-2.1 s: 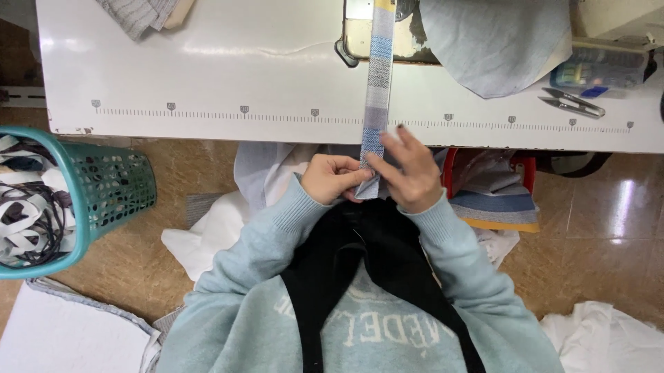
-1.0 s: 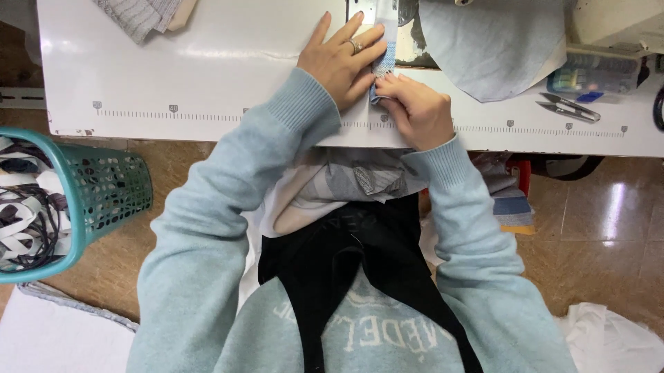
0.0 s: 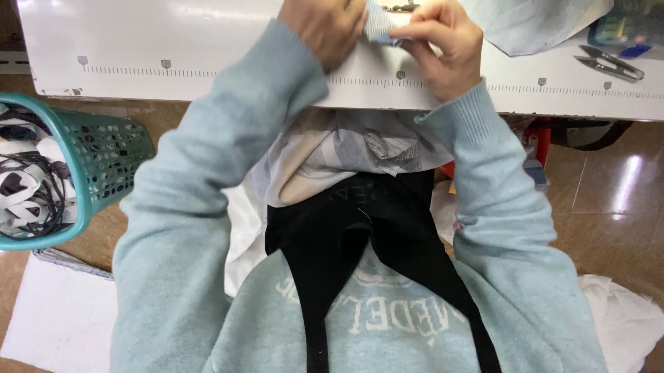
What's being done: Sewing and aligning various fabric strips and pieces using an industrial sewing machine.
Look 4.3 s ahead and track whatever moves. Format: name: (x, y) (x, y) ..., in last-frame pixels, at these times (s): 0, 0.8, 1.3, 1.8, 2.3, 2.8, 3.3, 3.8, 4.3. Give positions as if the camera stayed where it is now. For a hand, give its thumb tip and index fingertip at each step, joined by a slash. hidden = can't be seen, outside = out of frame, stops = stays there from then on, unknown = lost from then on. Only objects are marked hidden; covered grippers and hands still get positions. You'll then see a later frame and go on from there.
blue patchwork fabric strip: (380, 25) (319, 101) (319, 101) (318, 100) (319, 97) (337, 89) (318, 86) (331, 77) (328, 76)
gray woven fabric strip: (392, 151) (392, 151) (392, 151) (392, 151) (392, 151) (393, 148) (375, 134) (423, 113) (387, 106)
right hand: (399, 33)/(394, 32) (403, 119)/(430, 102) (399, 134)/(428, 124) (404, 135)/(429, 127) (412, 120)/(420, 118) (403, 148)/(412, 128) (385, 152)/(427, 95) (443, 105)/(448, 87) (384, 133)/(366, 115)

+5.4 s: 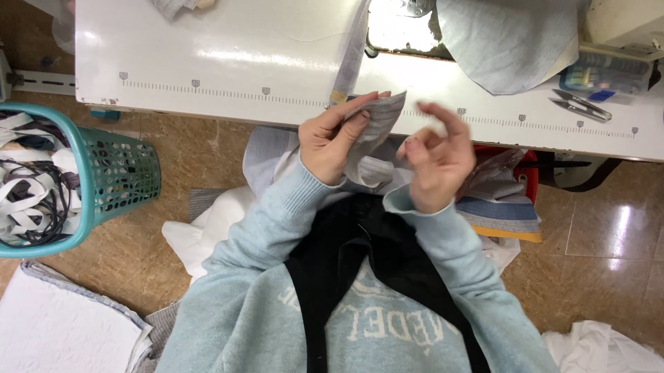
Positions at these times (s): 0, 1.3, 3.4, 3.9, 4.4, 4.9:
blue patchwork fabric strip: (345, 78) (355, 58) outside outside outside (345, 27)
gray woven fabric strip: (373, 140) (383, 137) (357, 93) (346, 83) (333, 71) (322, 94)
left hand: (367, 115)/(371, 95) (369, 107)/(367, 73) unknown
right hand: (409, 142)/(430, 105) (412, 103)/(443, 100) (412, 16)/(411, 14) (420, 17)/(421, 33) (335, 21)/(360, 16) (329, 39)/(350, 45)

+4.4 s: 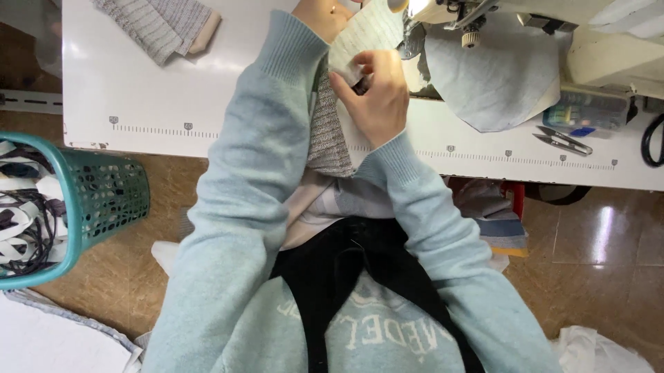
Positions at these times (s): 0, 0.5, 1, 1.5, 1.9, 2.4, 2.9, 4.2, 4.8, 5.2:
blue patchwork fabric strip: (358, 8) (342, 73) (358, 64) (369, 71) (377, 106) (371, 94) (395, 53) (400, 64) stops
gray woven fabric strip: (332, 124) (322, 138) (386, 152) (398, 160) (388, 169) (384, 173) (387, 144) stops
left hand: (349, 1)/outside (338, 72)/(352, 63) (342, 89)/(359, 50) (379, 47)/(375, 33) (388, 48)/(381, 60) (385, 108)/(375, 56) (400, 85)/(403, 7) (384, 113)/(395, 103) (390, 115)/(402, 103) (396, 108)/(400, 97)
right hand: (332, 72)/(357, 66) (325, 84)/(346, 89) (427, 106)/(440, 98) (403, 182)/(411, 183) (389, 193)/(392, 172) (393, 203)/(390, 175) (388, 177)/(389, 145) (385, 185)/(385, 152) (395, 185)/(395, 156) (386, 183)/(387, 156)

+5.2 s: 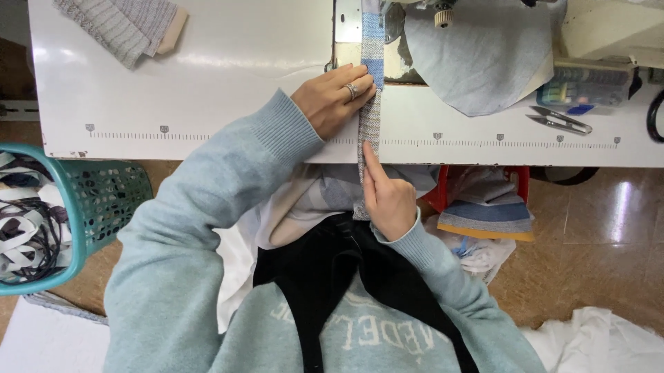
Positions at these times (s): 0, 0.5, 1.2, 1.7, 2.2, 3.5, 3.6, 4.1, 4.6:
blue patchwork fabric strip: (372, 47) (373, 15) (376, 4) (374, 9) outside hidden hidden (370, 8) (375, 6)
gray woven fabric strip: (368, 135) (370, 93) (371, 80) (377, 112) (376, 109) (366, 133) (366, 134) (364, 120) (370, 122)
left hand: (369, 93)/(373, 81) (359, 42)/(374, 34) (350, 25)/(368, 9) (367, 112)/(378, 95) (377, 191)/(358, 181) (363, 221)/(369, 230) (367, 228)/(344, 232) (369, 53)/(363, 54) (369, 22)/(375, 15)
right hand: (368, 172)/(367, 144) (366, 127)/(366, 96) (364, 115)/(374, 83) (367, 161)/(367, 140) (402, 161)/(402, 150) (366, 180)/(370, 180) (365, 179)/(369, 182) (363, 214)/(364, 204) (368, 216)/(367, 208)

